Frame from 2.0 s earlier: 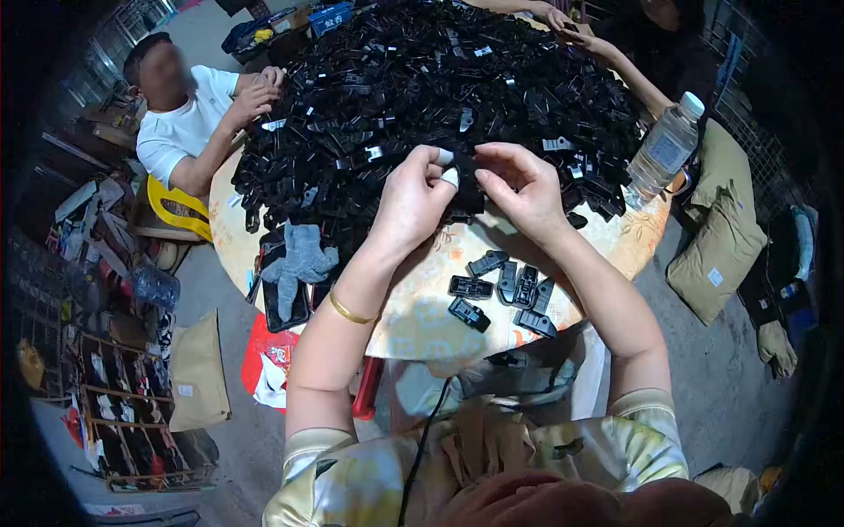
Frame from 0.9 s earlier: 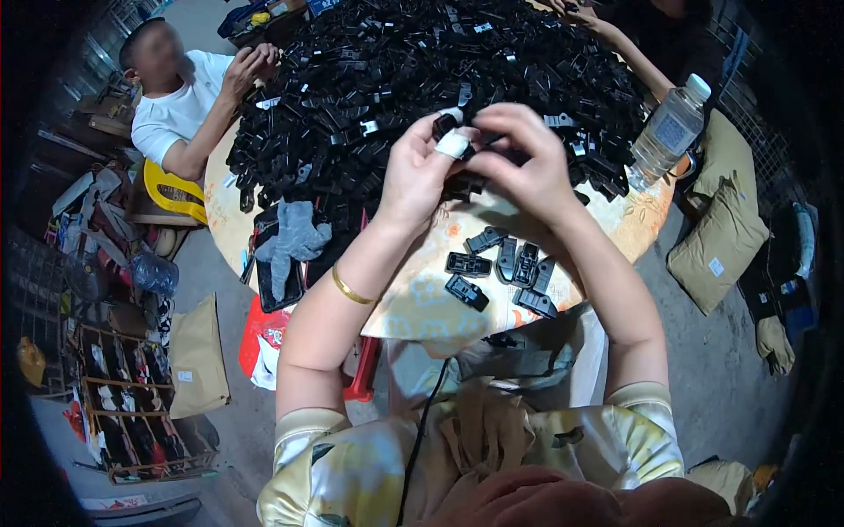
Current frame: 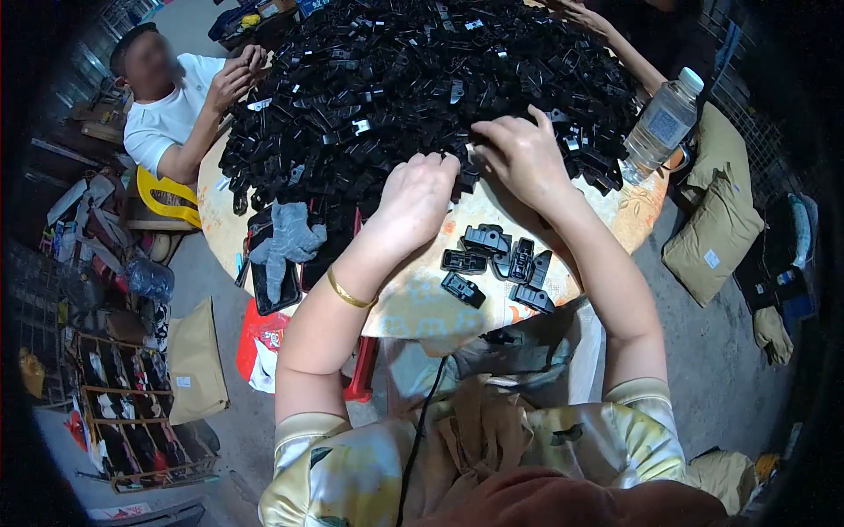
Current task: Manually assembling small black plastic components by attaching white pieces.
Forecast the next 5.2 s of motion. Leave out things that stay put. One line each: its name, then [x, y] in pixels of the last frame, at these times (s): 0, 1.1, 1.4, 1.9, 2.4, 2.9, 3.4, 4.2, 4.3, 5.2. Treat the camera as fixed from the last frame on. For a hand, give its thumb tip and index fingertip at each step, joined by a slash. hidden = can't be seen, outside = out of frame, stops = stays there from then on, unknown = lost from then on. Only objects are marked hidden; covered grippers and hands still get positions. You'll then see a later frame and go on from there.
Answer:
black plastic buckle: hidden [453, 131] [464, 133] [461, 130] [462, 156] [494, 230] stops
black plastic buckle: hidden hidden hidden hidden hidden hidden [449, 139] [458, 131] stops
left hand: [446, 195]/[452, 171] [437, 141]/[442, 118] [472, 157]/[459, 109] [466, 146]/[463, 119] [470, 154]/[463, 129] [473, 191]/[473, 179] [437, 156]/[430, 130] [437, 131]/[451, 110] [447, 136]/[455, 110] [455, 138]/[448, 107]
right hand: [486, 145]/[480, 129] [475, 153]/[476, 119] [473, 149]/[472, 117] [480, 148]/[477, 119] [496, 123]/[494, 103] [469, 170]/[467, 161] [475, 160]/[466, 137] [480, 145]/[479, 118] stops

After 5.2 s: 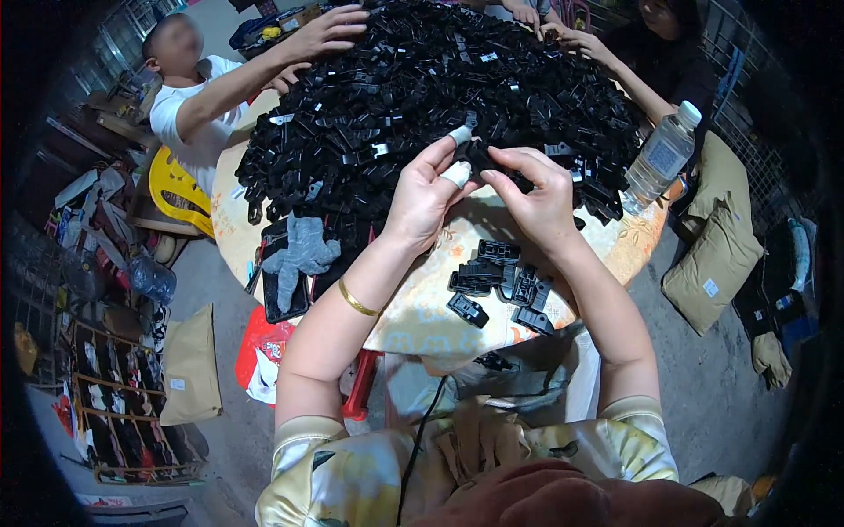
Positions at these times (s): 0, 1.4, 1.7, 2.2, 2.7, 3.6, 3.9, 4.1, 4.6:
black plastic buckle: [473, 158] [468, 252] [468, 252] [468, 252] [468, 252] hidden hidden hidden hidden
black plastic buckle: hidden hidden [470, 173] [465, 172] [461, 193] [490, 256] [458, 265] stops
black plastic buckle: hidden hidden hidden hidden hidden hidden hidden [464, 224] [465, 164]
left hand: [468, 166]/[462, 135] [455, 223]/[462, 214] [468, 194]/[461, 166] [453, 171]/[458, 149] [453, 169]/[473, 172] [488, 216]/[492, 217] [489, 242]/[491, 238] [469, 182]/[480, 190] [447, 155]/[480, 185]
right hand: [490, 177]/[493, 152] [484, 167]/[481, 150] [479, 182]/[476, 156] [471, 187]/[468, 161] [481, 200]/[469, 178] [487, 199]/[493, 181] [503, 170]/[501, 156] [491, 176]/[494, 141] [479, 186]/[482, 145]

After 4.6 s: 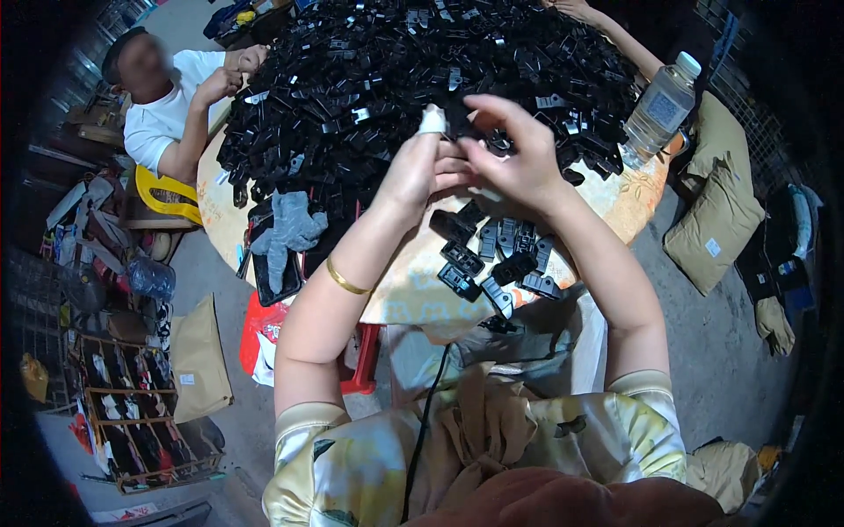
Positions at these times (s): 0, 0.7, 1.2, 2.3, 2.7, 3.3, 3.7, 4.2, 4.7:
black plastic buckle: [452, 123] [433, 116] [454, 142] [449, 142] [447, 169] [528, 299] hidden hidden hidden
left hand: [432, 114]/[470, 143] [429, 117]/[440, 104] [430, 123]/[454, 122] [458, 158]/[463, 154] [445, 178]/[447, 163] [529, 312]/[535, 268] [515, 372]/[542, 359] [493, 229]/[505, 198] [456, 197]/[467, 176]
right hand: [469, 144]/[468, 100] [488, 120]/[491, 106] [484, 146]/[476, 133] [485, 149]/[467, 140] [475, 236]/[465, 178] [536, 328]/[538, 294] [573, 334]/[579, 313] [490, 188]/[478, 160] [475, 51]/[491, 46]

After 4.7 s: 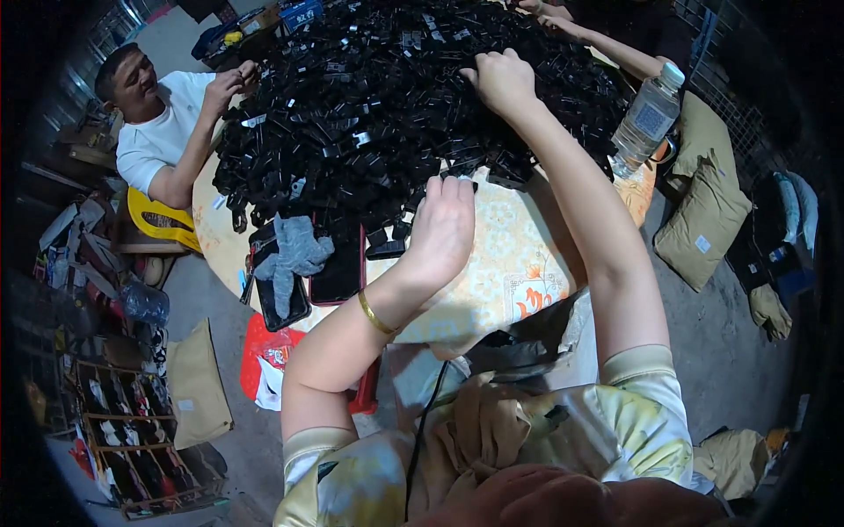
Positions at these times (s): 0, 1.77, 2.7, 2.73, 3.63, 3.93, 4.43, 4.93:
black plastic buckle: hidden [458, 154] [467, 168] [472, 185] [503, 228] [501, 227] stops
left hand: [456, 217]/[465, 197] [463, 172]/[464, 144] [471, 187]/[466, 163] [480, 196]/[474, 167] [504, 241]/[505, 201] [501, 240]/[503, 202] [500, 239]/[504, 202] [492, 244]/[499, 215]
right hand: [466, 72]/[481, 66] [478, 170]/[475, 147] [499, 170]/[501, 148] [544, 176]/[529, 171] [762, 308]/[680, 385] [766, 315]/[688, 384] [791, 331]/[716, 389] [618, 155]/[604, 225]

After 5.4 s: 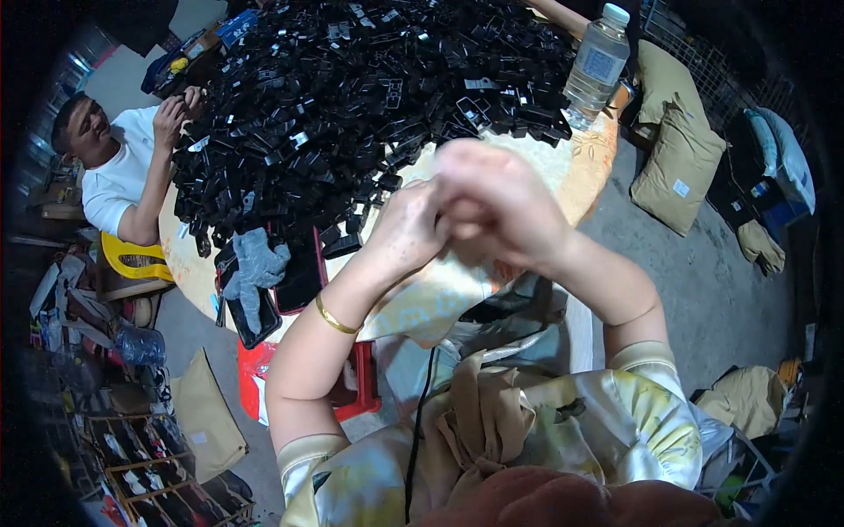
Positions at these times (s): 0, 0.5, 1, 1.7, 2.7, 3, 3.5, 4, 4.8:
black plastic buckle: [453, 200] [459, 199] [456, 199] [463, 204] [461, 238] stops
left hand: [457, 221]/[458, 189] [448, 211]/[456, 177] [457, 210]/[454, 177] [451, 210]/[460, 191] [438, 190]/[431, 157] [398, 161]/[391, 127] [400, 150]/[385, 127] [372, 136]/[390, 126] [405, 161]/[409, 142]
right hand: [453, 172]/[463, 200] [323, 379]/[298, 333] [365, 348]/[339, 258] [771, 215]/[732, 126] [408, 97]/[384, 88] [403, 100]/[393, 81] [411, 141]/[398, 114] [415, 147]/[398, 124] [418, 165]/[394, 131]

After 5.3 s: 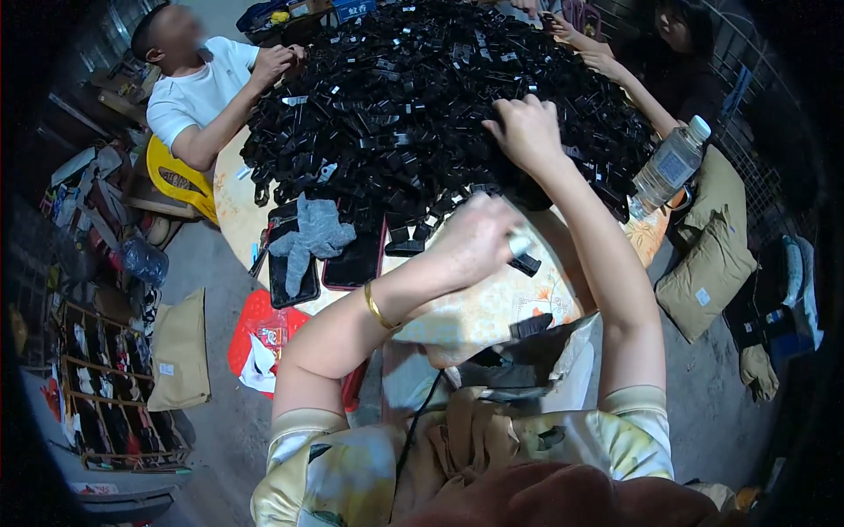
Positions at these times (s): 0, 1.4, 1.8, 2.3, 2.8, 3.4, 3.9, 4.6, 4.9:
black plastic buckle: hidden [482, 190] [491, 192] [503, 256] stops
black plastic buckle: hidden hidden hidden hidden hidden [484, 174] [483, 167] [482, 169] [486, 152]
left hand: [518, 244]/[517, 225] [468, 164]/[488, 175] [496, 202]/[501, 188] [504, 224]/[513, 200] [480, 206]/[494, 189] [492, 186]/[484, 160] [472, 164]/[470, 146] [467, 152]/[484, 157] [474, 156]/[481, 143]
right hand: [493, 124]/[502, 113] [497, 199]/[484, 171] [523, 167]/[517, 141] [498, 146]/[499, 133] [506, 143]/[506, 130] [512, 146]/[511, 130] [490, 184]/[487, 158] [502, 176]/[505, 167] [518, 159]/[524, 155]

